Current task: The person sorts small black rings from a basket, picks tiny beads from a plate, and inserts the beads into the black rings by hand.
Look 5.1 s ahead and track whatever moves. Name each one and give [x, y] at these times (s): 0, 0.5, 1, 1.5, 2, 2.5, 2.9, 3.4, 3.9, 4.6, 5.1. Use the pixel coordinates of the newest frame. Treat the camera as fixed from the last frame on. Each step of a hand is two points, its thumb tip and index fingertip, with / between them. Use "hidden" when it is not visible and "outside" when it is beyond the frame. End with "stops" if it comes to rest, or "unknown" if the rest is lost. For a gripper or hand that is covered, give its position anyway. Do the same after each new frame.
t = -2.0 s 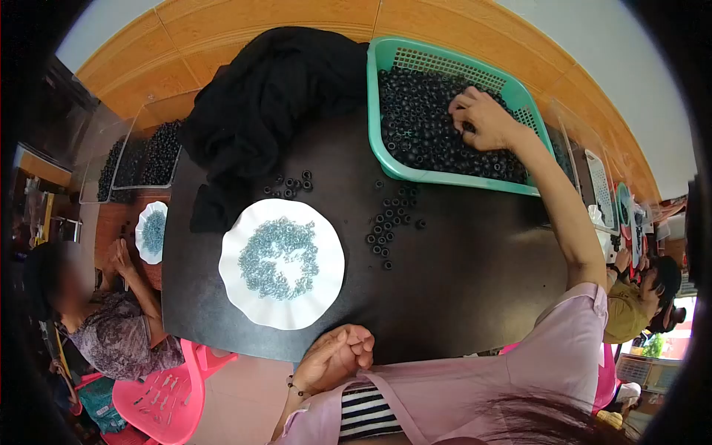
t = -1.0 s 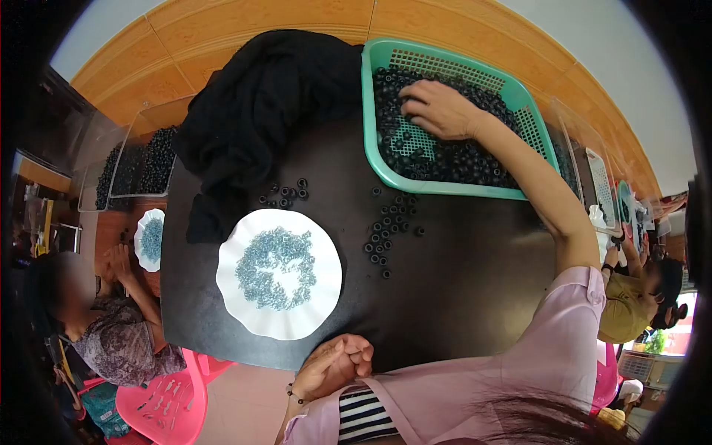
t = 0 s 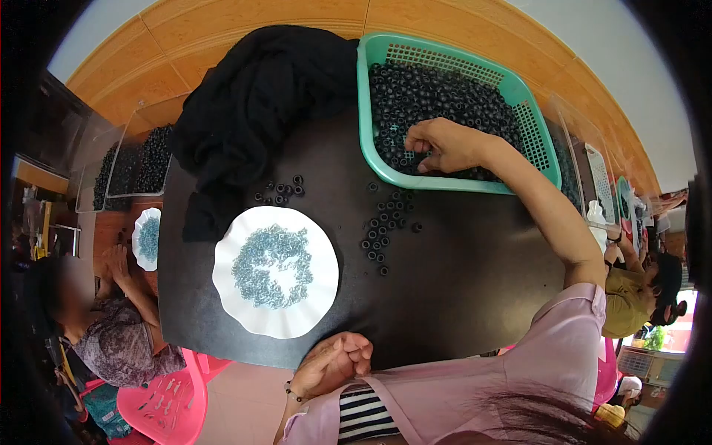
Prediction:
small bunch of black rings: hidden [415, 157] [417, 145] [420, 147] [430, 122] [408, 249] [401, 256] stops
right hand: [427, 169]/[415, 151] [422, 170]/[411, 157] [418, 156]/[414, 148] [422, 158]/[416, 150] [433, 130]/[431, 122] [414, 262]/[406, 252] [411, 261]/[397, 248] [444, 255]/[433, 250] [413, 166]/[390, 141] [421, 113]/[415, 108] [412, 130]/[404, 129]

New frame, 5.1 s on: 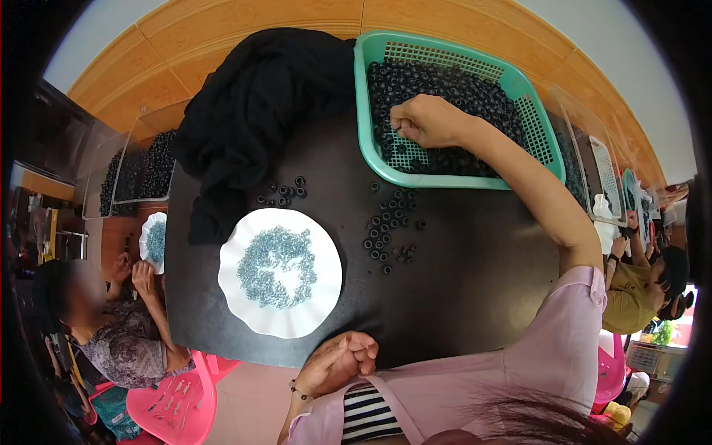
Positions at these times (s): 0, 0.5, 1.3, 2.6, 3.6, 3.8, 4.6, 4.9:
small bunch of black rings: hidden hidden hidden hidden [399, 129] [400, 129] [407, 251] [406, 247]
right hand: [412, 128]/[405, 127] [411, 127]/[405, 122] [397, 161]/[383, 141] [399, 139]/[398, 136] [406, 136]/[404, 130] [408, 136]/[403, 129] [417, 253]/[410, 243] [417, 250]/[409, 242]

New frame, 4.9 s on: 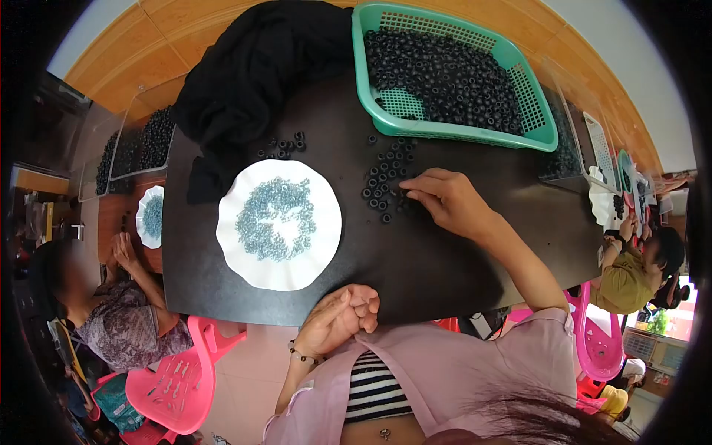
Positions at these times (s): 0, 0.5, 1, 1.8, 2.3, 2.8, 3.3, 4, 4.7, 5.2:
right hand: [416, 195]/[408, 186] [437, 90]/[432, 79] [430, 69]/[423, 58] [444, 101]/[434, 78] [422, 109]/[417, 81] [410, 94]/[408, 90] [429, 66]/[430, 62] [423, 103]/[423, 86] [410, 93]/[413, 76] [401, 96]/[401, 77]

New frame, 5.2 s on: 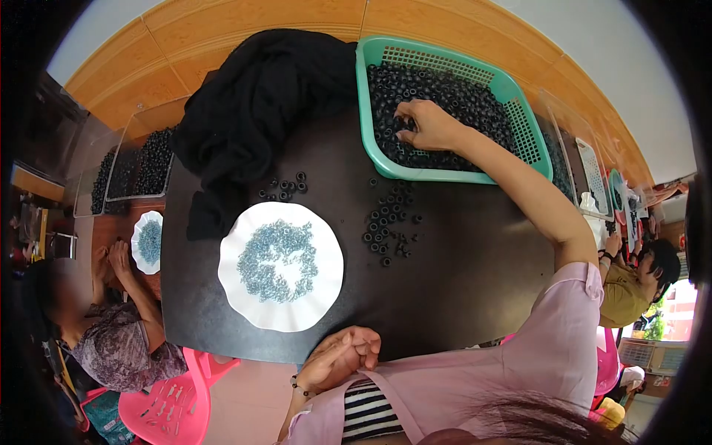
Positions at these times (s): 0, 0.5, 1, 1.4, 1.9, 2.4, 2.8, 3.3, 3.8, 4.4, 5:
handful of black rings: [406, 123] [401, 123] [397, 120] [408, 116] [463, 180] [420, 251] [425, 253] [435, 247] stops
right hand: [402, 137]/[402, 117] [398, 133]/[397, 118] [397, 129]/[393, 115] [400, 120]/[398, 116] [449, 164]/[440, 162] [418, 256]/[423, 237] [420, 258]/[428, 231] [435, 245]/[433, 226] [466, 228]/[452, 214] [465, 234]/[455, 223] [455, 274]/[453, 261]

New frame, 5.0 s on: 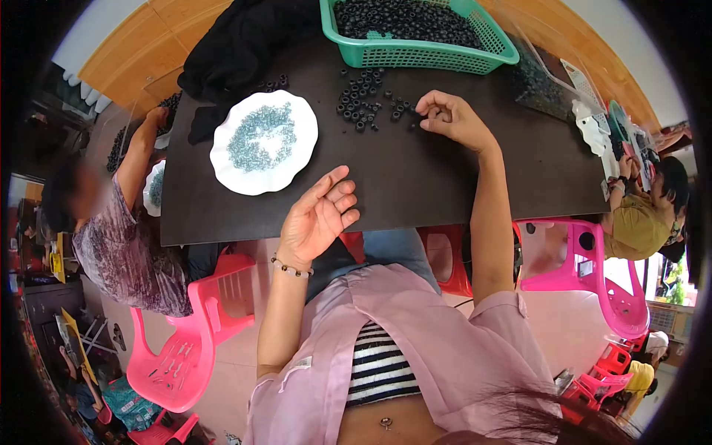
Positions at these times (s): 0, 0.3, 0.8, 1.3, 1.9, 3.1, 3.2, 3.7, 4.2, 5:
black ring: [413, 127] [413, 127] [410, 122] [390, 139] [354, 204] [330, 210] [325, 209] [322, 207] [311, 199] [357, 205]
tiny pale blue bead: hidden hidden hidden hidden hidden hidden hidden [266, 143] [298, 155] [352, 205]
left hand: [321, 181]/[344, 170] [325, 182]/[348, 172] [333, 189]/[349, 174] [326, 179]/[349, 175] [335, 201]/[352, 202] [314, 216]/[328, 208] [309, 216]/[323, 209] [303, 212]/[318, 206] [294, 206]/[309, 196] [345, 211]/[356, 201]
right hand: [425, 126]/[421, 114] [421, 134]/[414, 120] [416, 127]/[411, 119] [396, 148]/[389, 134] [359, 212]/[348, 196] [330, 181]/[321, 171] [313, 151]/[306, 145] [271, 140]/[270, 137] [297, 149]/[295, 147] [361, 201]/[355, 191]

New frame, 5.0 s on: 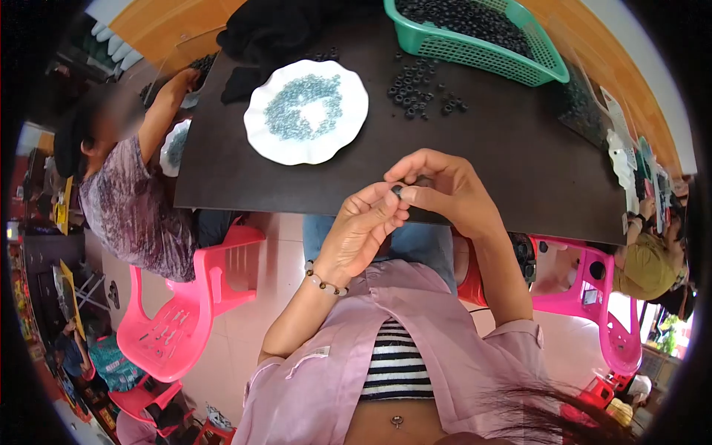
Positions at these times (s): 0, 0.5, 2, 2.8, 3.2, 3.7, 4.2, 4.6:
black ring: [397, 192] [390, 179] [392, 178] [405, 191] [404, 194] [401, 196] [403, 206] [404, 201]
small black ring insert: hidden hidden [443, 104] [419, 188] [416, 193] [409, 194] [410, 206] [408, 199]
left hand: [388, 195]/[400, 187] [381, 182]/[395, 179] [382, 179]/[394, 178] [395, 194]/[407, 190] [394, 197]/[405, 192] [393, 199]/[401, 190] [393, 207]/[401, 202] [388, 200]/[399, 205]
right hand: [410, 188]/[404, 176] [482, 106]/[480, 103] [445, 103]/[437, 97] [428, 194]/[425, 182] [425, 197]/[422, 185] [416, 202]/[415, 190] [415, 214]/[390, 196] [409, 211]/[393, 192]

